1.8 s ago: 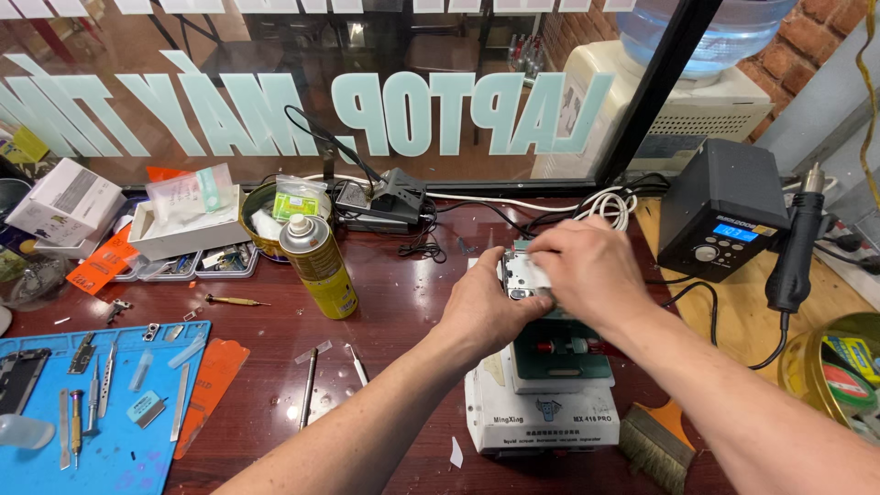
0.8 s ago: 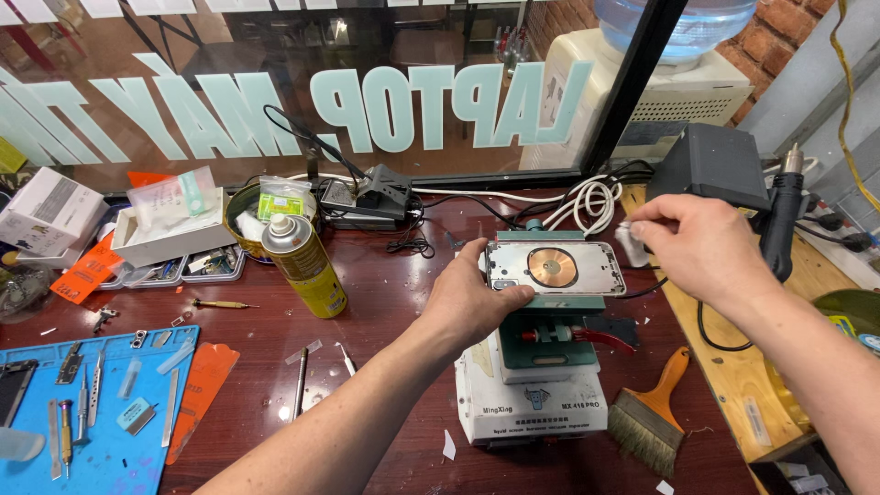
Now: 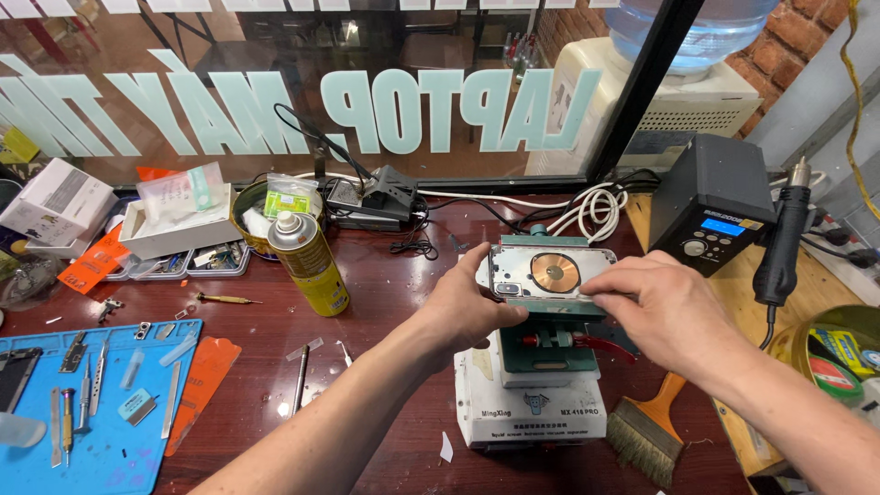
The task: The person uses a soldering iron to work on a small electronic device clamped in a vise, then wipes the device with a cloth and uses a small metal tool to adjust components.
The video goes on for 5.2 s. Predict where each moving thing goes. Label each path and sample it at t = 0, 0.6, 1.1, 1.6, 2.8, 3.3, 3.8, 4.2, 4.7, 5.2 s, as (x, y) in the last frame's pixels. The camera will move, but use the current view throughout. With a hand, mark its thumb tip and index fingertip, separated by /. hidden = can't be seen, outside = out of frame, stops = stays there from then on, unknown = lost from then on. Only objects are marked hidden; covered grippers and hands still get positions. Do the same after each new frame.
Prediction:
crumpled white tissue: (586, 296) hidden hidden hidden (587, 260) (571, 281) (560, 284) (533, 288) (472, 276) (413, 353)
left hand: (524, 317)/(485, 247) (528, 314)/(489, 242) (524, 312)/(486, 240) (526, 313)/(487, 240) (509, 313)/(490, 252) (460, 271)/(469, 274) (486, 293)/(487, 288) (493, 297)/(488, 291) (447, 260)/(455, 267) (378, 338)/(366, 349)
right hand: (602, 302)/(592, 290) (545, 293)/(539, 289) (522, 292)/(519, 285) (512, 295)/(505, 291) (602, 242)/(596, 238) (568, 272)/(560, 263) (561, 289)/(553, 285) (546, 304)/(539, 301) (510, 244)/(499, 223) (707, 245)/(702, 261)

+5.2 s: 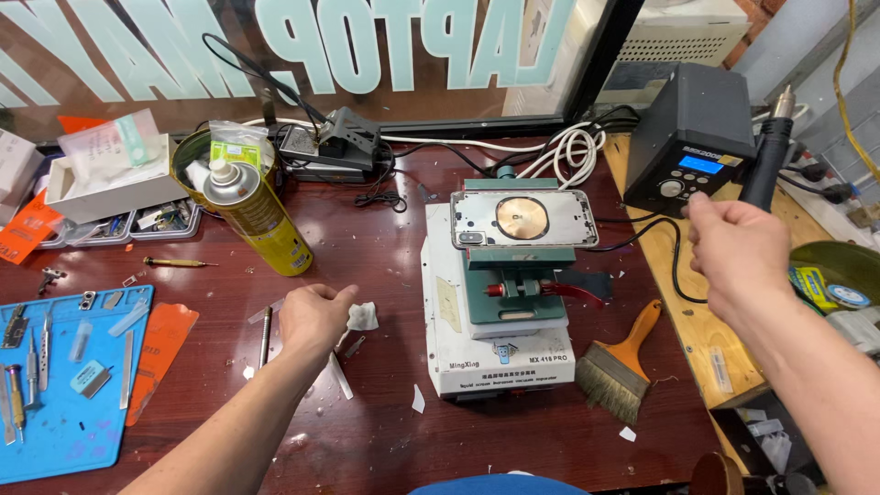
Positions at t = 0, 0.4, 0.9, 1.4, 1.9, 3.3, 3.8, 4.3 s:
crumpled white tissue: (362, 316) (334, 313) stops
silver metal craft knife: (265, 340) (272, 332) (450, 166) (550, 133) (513, 151) (472, 155) (487, 148) (469, 152)
left hand: (349, 298)/(338, 310) (269, 352)/(256, 343) (446, 192)/(453, 191) (474, 209)/(470, 221) (484, 257)/(475, 258) stops
right hand: (690, 190)/(684, 207) (565, 174)/(562, 166) (463, 172)/(452, 183) (522, 140)/(507, 156) (503, 178)/(493, 180) (478, 189)/(473, 196) (488, 182)/(479, 182) (475, 185)/(469, 190)

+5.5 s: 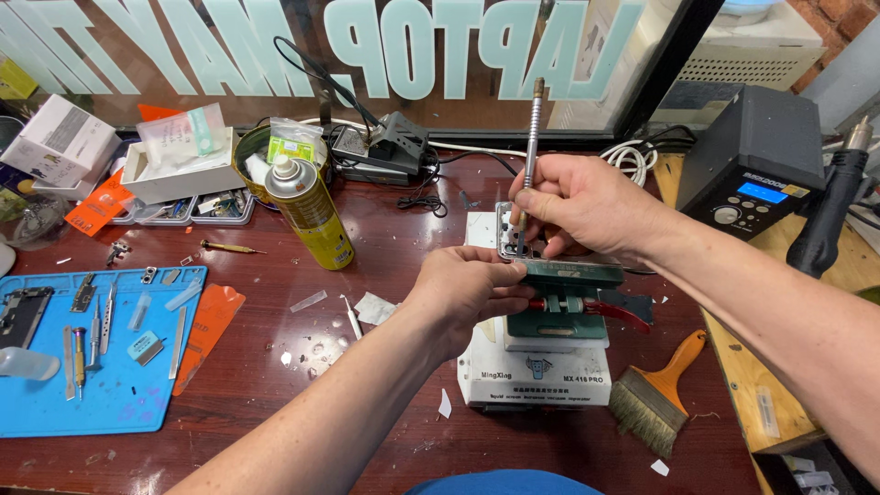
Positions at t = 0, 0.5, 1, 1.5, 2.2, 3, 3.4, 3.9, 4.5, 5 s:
silver metal craft knife: (529, 168) (535, 169) (537, 163) (521, 171) (538, 162) (547, 163) (530, 168) (552, 163) (560, 171) (546, 173)
left hand: (521, 265)/(516, 267) (521, 266)/(516, 267) (521, 267)/(516, 265) (521, 267)/(516, 267) (522, 267)/(517, 267) (522, 265)/(515, 265) (522, 266)/(516, 268) (522, 269)/(513, 268) (493, 263)/(493, 263) (502, 261)/(501, 264)
right hand: (517, 196)/(510, 198) (520, 190)/(514, 198) (521, 196)/(514, 198) (511, 196)/(509, 205) (522, 196)/(514, 198) (529, 193)/(520, 199) (514, 196)/(509, 201) (537, 178)/(525, 186) (537, 194)/(529, 204) (528, 199)/(520, 207)

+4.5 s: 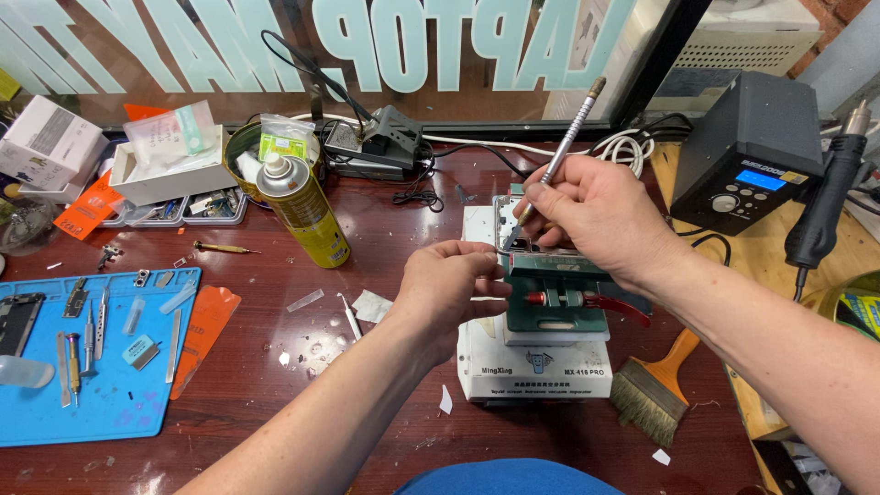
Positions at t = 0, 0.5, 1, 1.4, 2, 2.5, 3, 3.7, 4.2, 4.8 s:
silver metal craft knife: (555, 162) (542, 164) (524, 162) (544, 159) (545, 161) (515, 164) (523, 164) (531, 159) (505, 163) (536, 153)
left hand: (490, 257)/(490, 257) (498, 255)/(497, 258) (497, 256)/(496, 258) (508, 253)/(500, 260) (494, 260)/(496, 260) (504, 260)/(499, 263) stops
right hand: (533, 187)/(524, 197) (523, 191)/(516, 200) (508, 191)/(504, 200) (528, 169)/(521, 186) (526, 185)/(517, 194) (504, 190)/(500, 200) (510, 185)/(508, 202) (517, 185)/(510, 194) (499, 189)/(497, 199) (527, 176)/(516, 182)

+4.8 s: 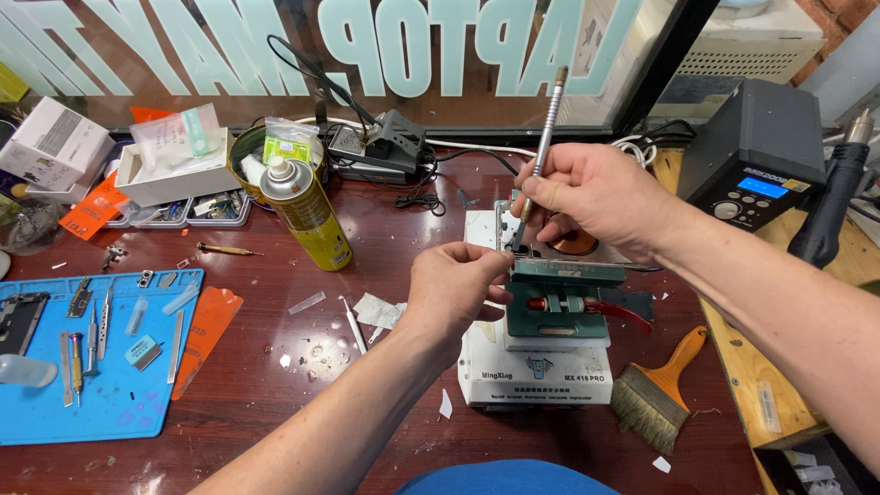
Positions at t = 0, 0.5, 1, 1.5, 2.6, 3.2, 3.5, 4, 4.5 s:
silver metal craft knife: (540, 158) (614, 167) (589, 246) (563, 253) (561, 256) (562, 259) (560, 258) stops
left hand: (507, 259)/(504, 268) (498, 202)/(510, 219) (492, 241)/(508, 258) (508, 264)/(504, 267) stops
right hand: (531, 181)/(520, 186) (576, 189)/(568, 183) (544, 259)/(521, 225) (581, 253)/(560, 244) (566, 265)/(552, 247) (578, 271)/(563, 252) (580, 272)/(557, 248) (572, 267)/(552, 248) (569, 265)/(550, 247)

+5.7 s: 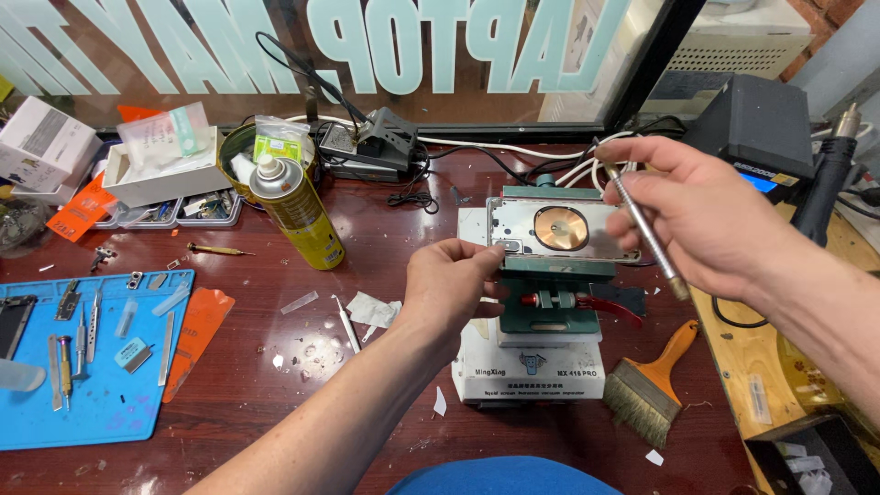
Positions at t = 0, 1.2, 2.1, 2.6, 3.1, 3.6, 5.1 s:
silver metal craft knife: (642, 223) (595, 108) (550, 154) (535, 166) (547, 166) (555, 166) (557, 161)
left hand: (494, 248)/(494, 262) (523, 180)/(522, 201) (528, 274)/(511, 237) stops
right hand: (620, 176)/(597, 148) (563, 124)/(544, 154) (529, 195)/(529, 190) (520, 197)/(521, 198) (531, 197)/(530, 197) stops

